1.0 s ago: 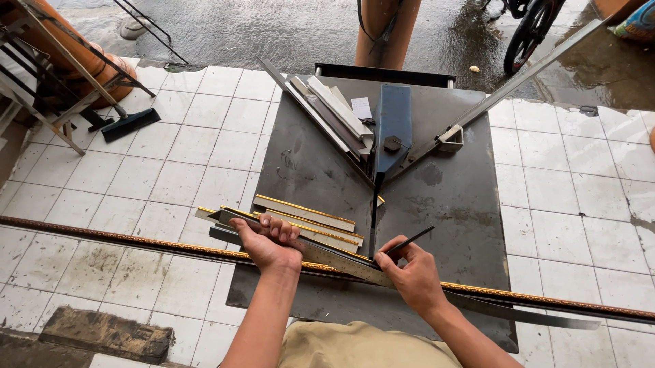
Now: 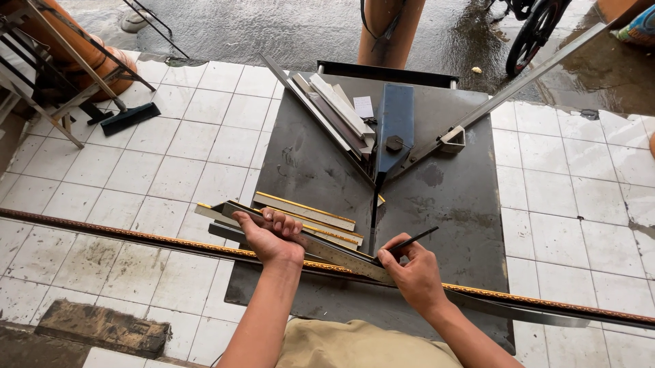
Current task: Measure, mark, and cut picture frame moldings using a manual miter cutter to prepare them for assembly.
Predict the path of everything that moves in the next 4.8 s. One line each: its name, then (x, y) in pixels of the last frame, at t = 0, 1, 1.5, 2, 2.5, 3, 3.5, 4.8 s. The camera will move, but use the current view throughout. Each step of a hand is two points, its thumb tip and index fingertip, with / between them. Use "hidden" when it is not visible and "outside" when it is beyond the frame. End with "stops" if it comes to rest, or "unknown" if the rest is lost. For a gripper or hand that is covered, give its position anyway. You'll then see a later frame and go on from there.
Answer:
short dark frame molding with gold edge: (304, 233) (309, 240) (244, 232) (331, 250) (334, 258) (341, 240) (433, 204) (413, 202)
long steel ruler: (387, 277) (400, 279) (415, 293) (407, 305) stops
black pen: (411, 240) (427, 291) (436, 308) (385, 311) (414, 264) hidden hidden (425, 249)
left hand: (232, 213)/(270, 221) (234, 228)/(268, 230) (188, 246)/(212, 239) (270, 233)/(293, 232) (275, 232)/(298, 232) (288, 188)/(311, 201) (394, 241)/(388, 225) (382, 241)/(380, 244)
right hand: (380, 251)/(383, 258) (405, 272)/(407, 280) (410, 290)/(414, 295) (373, 300)/(367, 287) (422, 269)/(424, 256) (393, 242)/(387, 247) (428, 213)/(420, 219) (488, 225)/(491, 224)

